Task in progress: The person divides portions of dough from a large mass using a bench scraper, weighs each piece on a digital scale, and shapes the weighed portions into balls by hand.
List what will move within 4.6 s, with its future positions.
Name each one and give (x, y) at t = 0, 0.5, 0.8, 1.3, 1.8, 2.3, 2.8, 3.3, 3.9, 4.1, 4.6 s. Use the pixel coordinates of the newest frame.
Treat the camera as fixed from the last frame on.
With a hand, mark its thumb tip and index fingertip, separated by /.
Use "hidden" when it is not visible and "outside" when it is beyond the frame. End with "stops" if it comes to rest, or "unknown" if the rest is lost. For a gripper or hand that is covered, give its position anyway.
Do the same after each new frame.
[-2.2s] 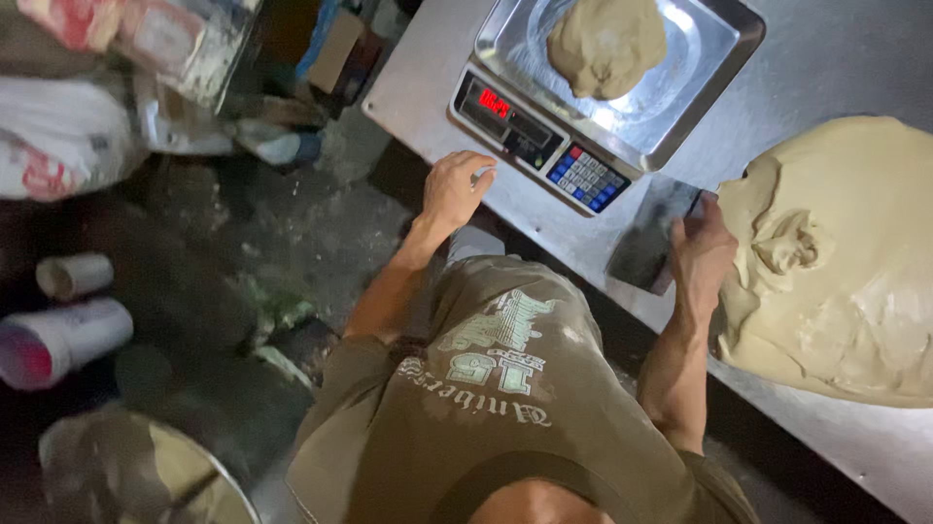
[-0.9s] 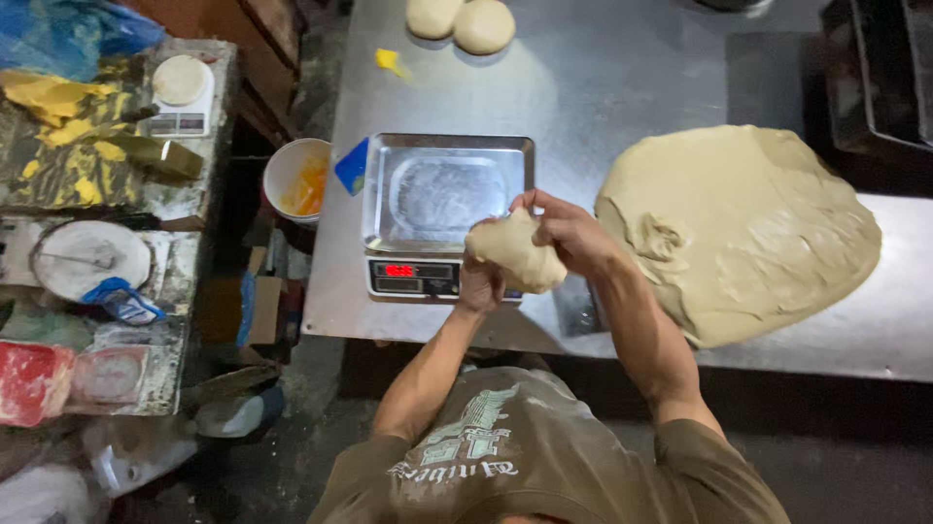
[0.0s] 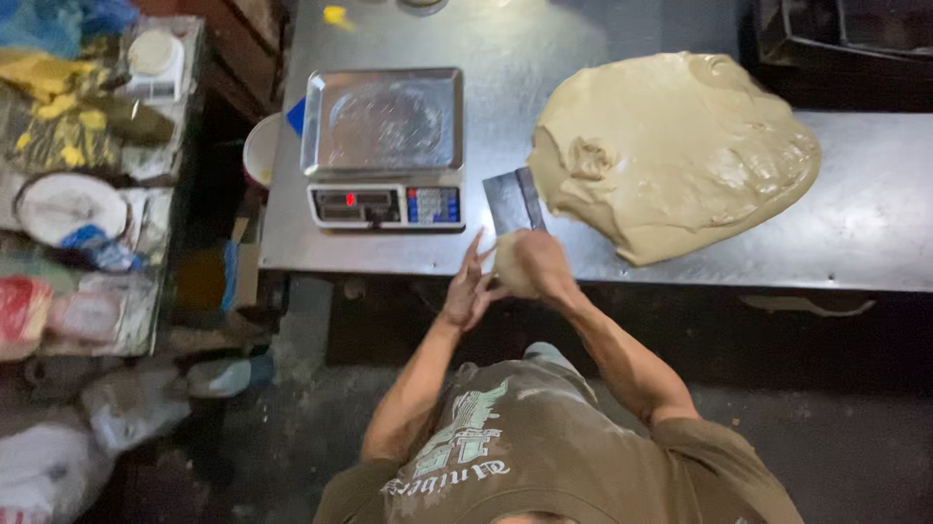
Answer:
portion of pale dough: (515, 263) (468, 320) (522, 338) (561, 360) (596, 386) (580, 372) (558, 373) (644, 355) (799, 274) (728, 293) (595, 314)
left hand: (468, 263)/(482, 238) (438, 302)/(456, 293) (495, 325)/(485, 309) (537, 320)/(554, 323) (581, 347)/(610, 341) (578, 348)/(591, 340) (531, 331)/(554, 329) (638, 320)/(654, 327) (578, 313)/(569, 296) (593, 311)/(586, 293) (593, 291)/(571, 271)
right hand: (518, 242)/(512, 242) (509, 308)/(485, 299) (570, 308)/(563, 319) (595, 383)/(592, 359) (619, 359)/(617, 364) (619, 359)/(589, 342) (549, 357)/(575, 328) (691, 333)/(650, 323) (767, 241)/(783, 253) (747, 267)/(734, 270) (624, 302)/(602, 292)

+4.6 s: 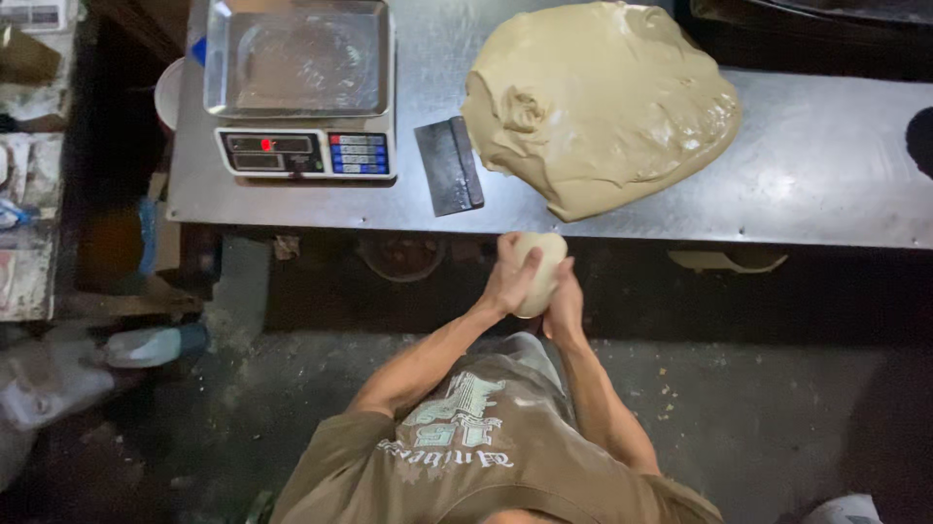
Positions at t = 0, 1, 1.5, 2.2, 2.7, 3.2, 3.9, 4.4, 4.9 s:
portion of pale dough: (536, 271) (489, 245) hidden hidden hidden hidden hidden hidden hidden
metal bench scraper: (449, 166) (449, 166) (449, 166) (449, 166) (449, 166) (466, 186) (634, 219) (628, 211) (493, 165)
left hand: (532, 247)/(512, 230) (432, 226)/(446, 213) (386, 252)/(363, 231) (403, 216)/(385, 188) (392, 235)/(381, 201) (389, 244)/(381, 214) (559, 175)/(531, 112) (509, 129)/(489, 99) (485, 234)/(489, 220)
right hand: (563, 255)/(542, 248) (474, 283)/(468, 217) unknown

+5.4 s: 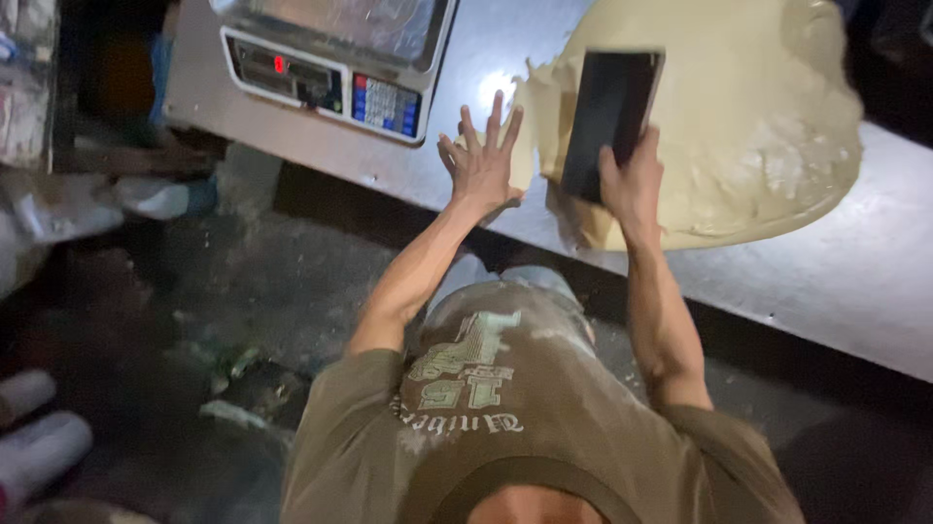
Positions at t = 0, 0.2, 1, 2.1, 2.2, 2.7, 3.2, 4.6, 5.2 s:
portion of pale dough: (496, 157) (495, 161) (415, 55) outside stops
metal bench scraper: (611, 124) (630, 182) (599, 171) (718, 300) (714, 286) (655, 204) (627, 217) outside outside
left hand: (522, 200)/(511, 108) (519, 176)/(516, 119) (445, 112)/(462, 3) (607, 219)/(646, 209) (601, 224)/(638, 214) (540, 212)/(554, 211) (531, 204)/(548, 198) unknown
right hand: (607, 146)/(633, 127) (627, 199)/(654, 188) (589, 194)/(617, 182) (694, 312)/(729, 316) (693, 299)/(723, 298) (647, 229)/(678, 213) (626, 242)/(652, 221) (492, 35)/(513, 8) outside

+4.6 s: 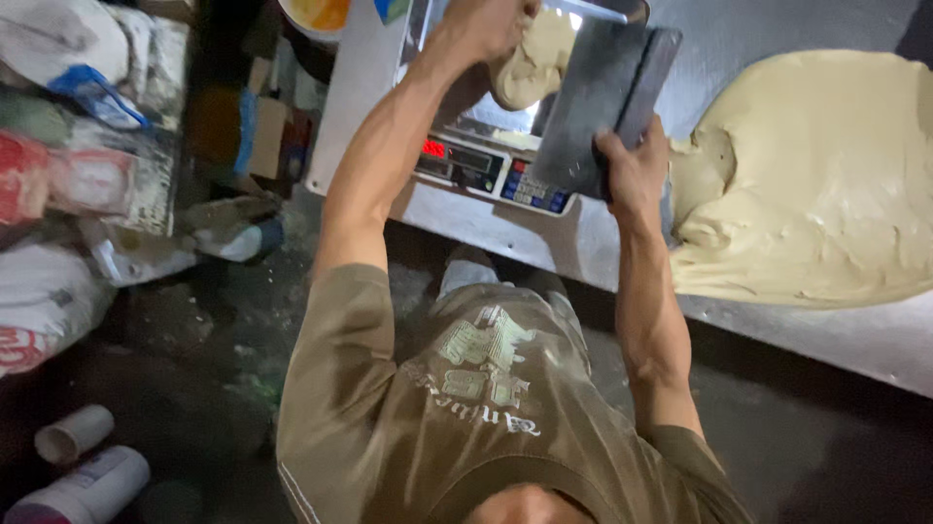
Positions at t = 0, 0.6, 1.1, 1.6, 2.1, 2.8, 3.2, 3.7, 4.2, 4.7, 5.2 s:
metal bench scraper: (605, 108) (570, 42) (906, 225) (662, 224) (599, 195) (635, 238) (782, 331) (758, 232) (692, 281) (644, 219) (632, 217)
right hand: (600, 138)/(619, 112) (551, 37)/(565, 17) (856, 247)/(896, 231) (665, 239)/(684, 219) (605, 207)/(631, 186) (638, 274)/(656, 264) (763, 353)/(774, 341) (731, 256)/(747, 247) (689, 301)/(700, 295) (648, 237)/(668, 222) (637, 240)/(664, 221)

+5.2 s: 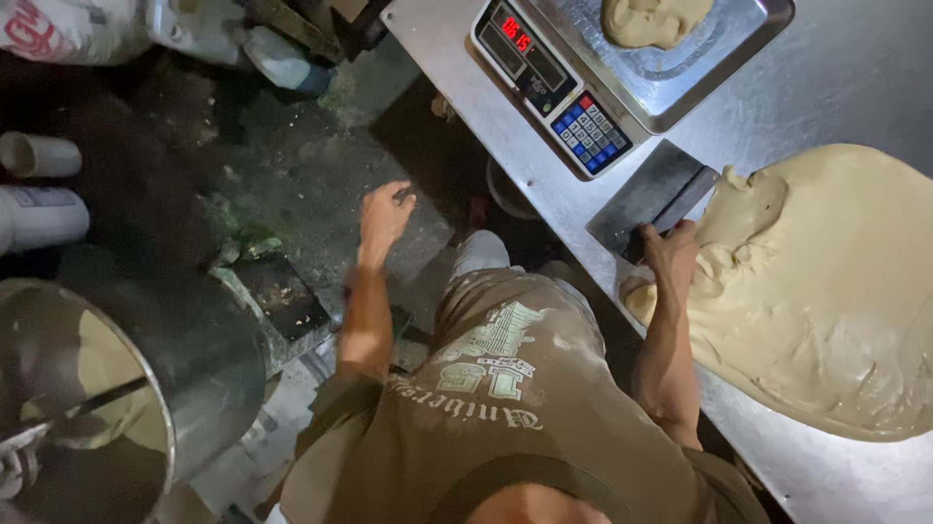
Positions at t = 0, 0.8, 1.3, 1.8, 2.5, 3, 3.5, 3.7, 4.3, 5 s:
portion of pale dough: (655, 19) (655, 19) (640, 1) outside (635, 147) (612, 219) (596, 158) (613, 221) (863, 276) (792, 17)
metal bench scraper: (652, 199) (645, 179) stops
left hand: (413, 196)/(406, 181) (501, 67)/(505, 48) (560, 33)/(571, 19) (592, 18)/(615, 4) (645, 107)/(658, 107) (587, 183)/(591, 192) (570, 112)/(616, 121) (618, 175)/(625, 201) (578, 130)/(606, 122) (501, 153)/(505, 146)
right hand: (644, 226)/(678, 224) (665, 113)/(699, 85) outside outside (734, 196)/(716, 165) (677, 221)/(672, 202) (666, 180)/(678, 159) (663, 237)/(630, 196) outside (794, 14)/(797, 9)

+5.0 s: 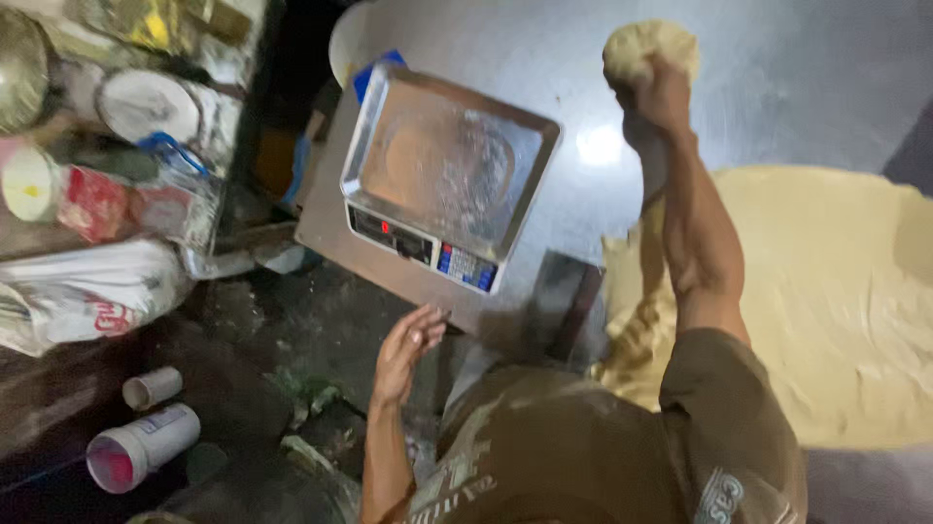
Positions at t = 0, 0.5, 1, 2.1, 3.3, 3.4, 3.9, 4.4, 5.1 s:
portion of pale dough: (650, 54) (569, 335) (518, 393) (527, 401) (525, 340) (522, 328) (651, 273) outside outside
left hand: (424, 332)/(431, 311) (519, 307)/(545, 282) (491, 380)/(512, 357) (485, 358)/(497, 331) (481, 305)/(508, 292) (481, 303)/(500, 290) (489, 402)/(459, 326) (412, 368)/(388, 339) (477, 328)/(457, 324)
right hand: (640, 74)/(643, 64) (602, 321)/(631, 250) (577, 380)/(545, 349) (564, 402)/(561, 386) (532, 339)/(576, 277) (545, 356)/(586, 290) (583, 289)/(600, 241) outside outside

